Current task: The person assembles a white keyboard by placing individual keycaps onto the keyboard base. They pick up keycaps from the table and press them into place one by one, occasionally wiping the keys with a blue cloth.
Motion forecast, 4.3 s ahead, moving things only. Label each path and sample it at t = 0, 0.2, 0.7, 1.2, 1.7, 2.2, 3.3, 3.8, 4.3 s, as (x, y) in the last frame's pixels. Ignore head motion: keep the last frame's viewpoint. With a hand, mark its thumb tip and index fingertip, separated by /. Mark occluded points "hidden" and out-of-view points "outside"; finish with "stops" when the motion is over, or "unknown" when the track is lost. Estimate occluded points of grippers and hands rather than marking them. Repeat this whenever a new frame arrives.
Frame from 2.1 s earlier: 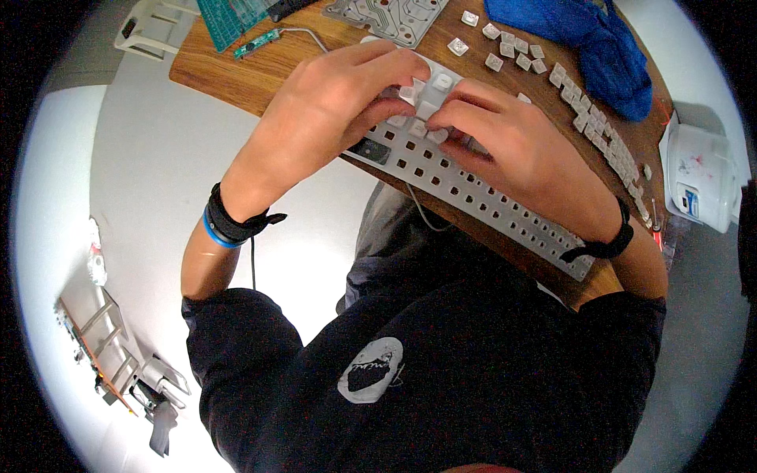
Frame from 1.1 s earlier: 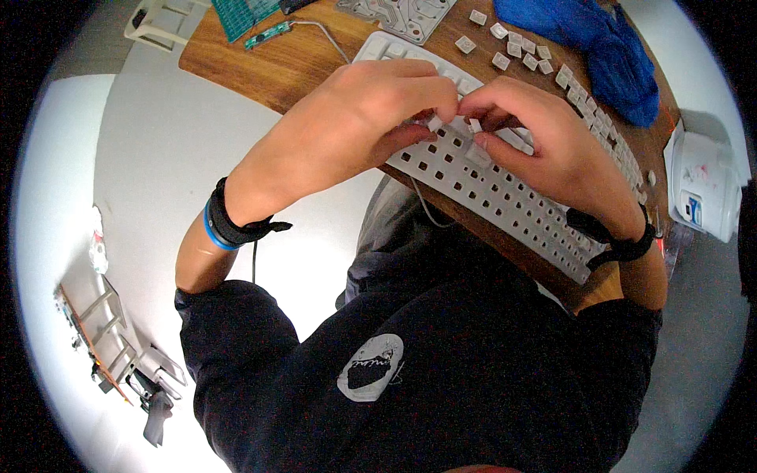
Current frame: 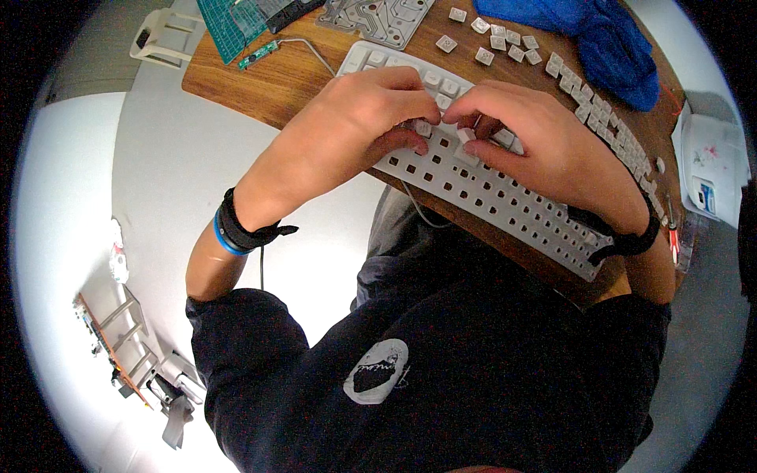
left hand: (417, 142)/(431, 121) (421, 141)/(430, 120) (420, 149)/(421, 114) (405, 140)/(426, 126) (400, 140)/(436, 125) (403, 141)/(433, 124) (403, 129)/(420, 121) (399, 120)/(411, 118) (406, 118)/(404, 114)
right hand: (470, 147)/(456, 118) (472, 146)/(461, 119) (476, 141)/(463, 114) (478, 139)/(467, 116) (478, 139)/(466, 118) (476, 145)/(470, 124) (481, 148)/(471, 129) (473, 145)/(463, 122) (472, 136)/(464, 118)

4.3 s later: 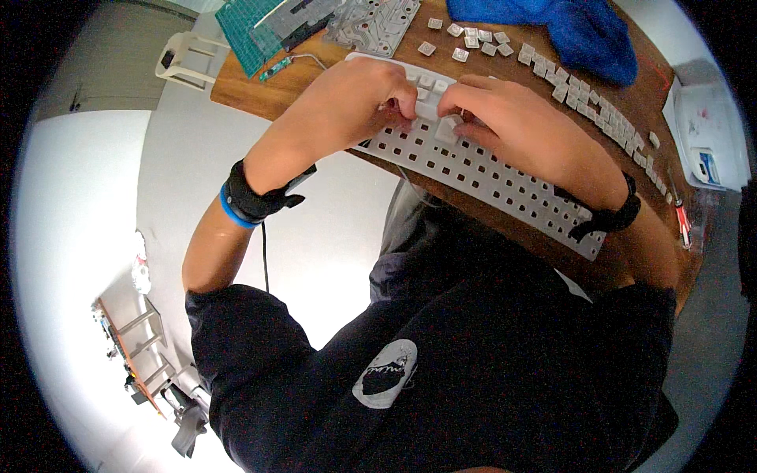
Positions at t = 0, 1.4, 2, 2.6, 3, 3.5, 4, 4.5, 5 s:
white keycap: (454, 121) (437, 135) (442, 135) hidden hidden hidden hidden hidden hidden
blue cloth: (568, 26) (568, 26) (568, 26) (568, 26) (597, 22) (598, 16) (625, 19) stops
left hand: (402, 119)/(400, 116) (392, 141)/(404, 113) (395, 140)/(410, 110) (400, 149)/(411, 113) (499, 30)/(529, 28) outside/(537, 2) (531, 47)/(559, 57) (511, 46)/(533, 50) (521, 39)/(535, 38)
right hand: (463, 130)/(453, 112) (455, 144)/(450, 126) (463, 153)/(463, 138) (627, 106)/(631, 97) (610, 89)/(602, 61) (634, 100)/(621, 78) (635, 111)/(627, 92) (589, 85)/(581, 71) (570, 86)/(546, 65)

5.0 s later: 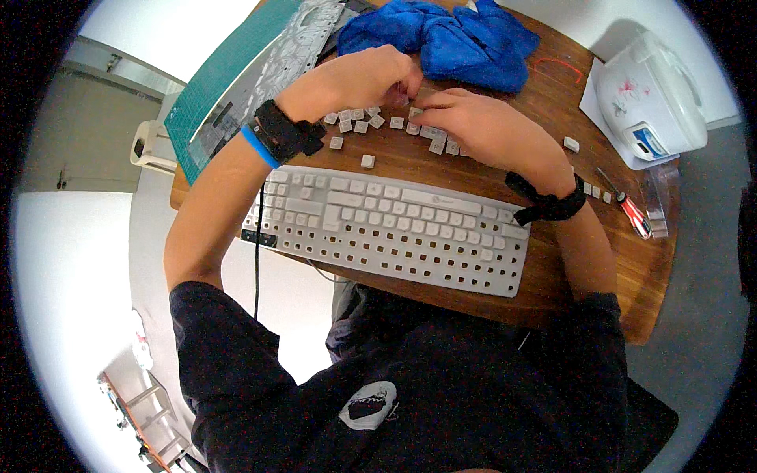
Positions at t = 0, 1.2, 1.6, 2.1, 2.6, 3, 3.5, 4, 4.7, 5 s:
white keycap: (402, 95) (419, 85) (416, 89) (414, 94) (410, 96) (397, 101) hidden hidden hidden hidden
white keycap: (415, 112) (436, 82) (433, 87) (429, 96) (426, 96) (431, 97) (433, 97) (458, 70) (419, 112) (418, 115)
left hand: (396, 97)/(408, 91) (407, 88)/(433, 79) (410, 91)/(434, 83) (403, 99)/(431, 88) (404, 98)/(422, 93) (399, 104)/(409, 99) (392, 93)/(402, 89) (409, 105)/(416, 96) (402, 117)/(411, 105) (403, 115)/(411, 106)
right hand: (444, 127)/(417, 117) (433, 89)/(434, 74) (431, 98)/(431, 81) (429, 106)/(427, 85) (428, 104)/(425, 87) (432, 105)/(429, 92) (439, 102)/(431, 94) (463, 74)/(460, 64) (422, 118)/(422, 103) (422, 122)/(419, 106)

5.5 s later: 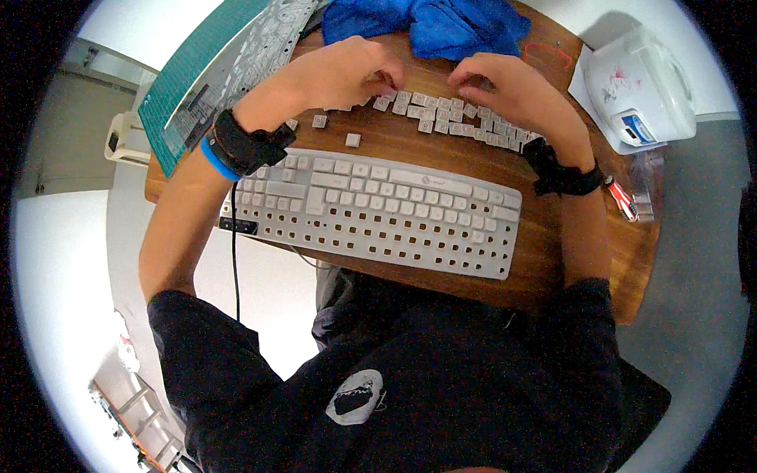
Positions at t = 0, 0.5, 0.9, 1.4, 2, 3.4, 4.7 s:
white keycap: (403, 98) (403, 98) (403, 98) (403, 97) (400, 95) (399, 71) (317, 184)
white keycap: hidden hidden hidden hidden (430, 101) (445, 72) hidden
left hand: (380, 88)/(393, 85) (366, 81)/(407, 82) (388, 91)/(404, 89) (382, 96)/(408, 89) (394, 96)/(408, 93) (390, 83)/(408, 67) (319, 193)/(323, 185)
right hand: (463, 92)/(456, 81) (447, 100)/(426, 94) (442, 107)/(422, 97) (439, 100)/(424, 92) (439, 102)/(431, 95) (447, 81)/(441, 65) (456, 76)/(460, 72)

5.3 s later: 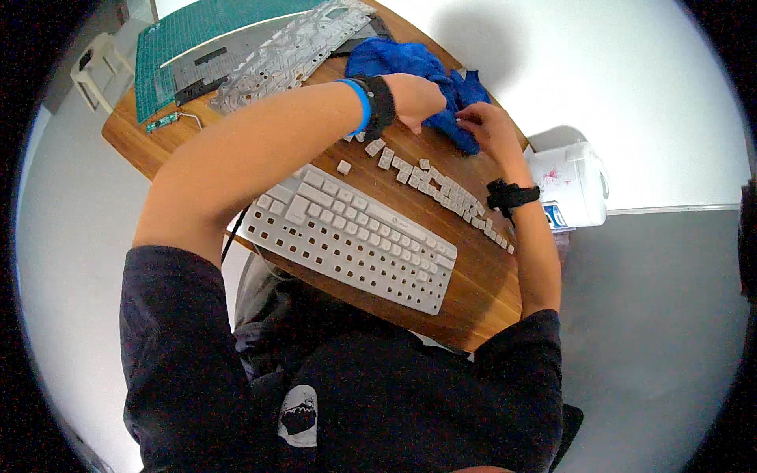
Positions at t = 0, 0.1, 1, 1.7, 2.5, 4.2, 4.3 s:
left hand: (413, 133)/(415, 114) (416, 134)/(422, 114) (427, 115)/(429, 102) (425, 96)/(422, 92) (450, 101)/(459, 101) (273, 185)/(301, 168) (272, 185)/(300, 168)
right hand: (458, 121)/(460, 115) (459, 120)/(460, 113) (468, 116)/(469, 112) (453, 123)/(457, 121) (449, 122)/(452, 121) (320, 234)/(327, 217) (322, 235)/(329, 219)

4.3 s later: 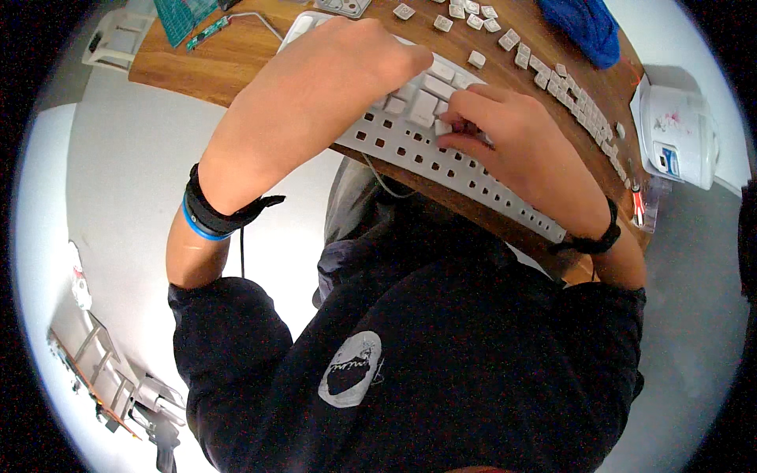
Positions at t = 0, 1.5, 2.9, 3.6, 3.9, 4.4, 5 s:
white keycap: hidden (430, 107) (442, 131) (443, 137) (443, 136) (440, 132) (436, 132)
white keycap: hidden (466, 135) (482, 136) stops
left hand: (379, 77)/(420, 56) (411, 116)/(436, 99) (430, 132)/(433, 122) (433, 139)/(436, 128) (429, 137)/(431, 127) (431, 142)/(430, 120) (427, 137)/(423, 124)
right hand: (448, 142)/(456, 122) (470, 145)/(467, 124) (487, 149)/(482, 126) (484, 143)/(482, 120) stops

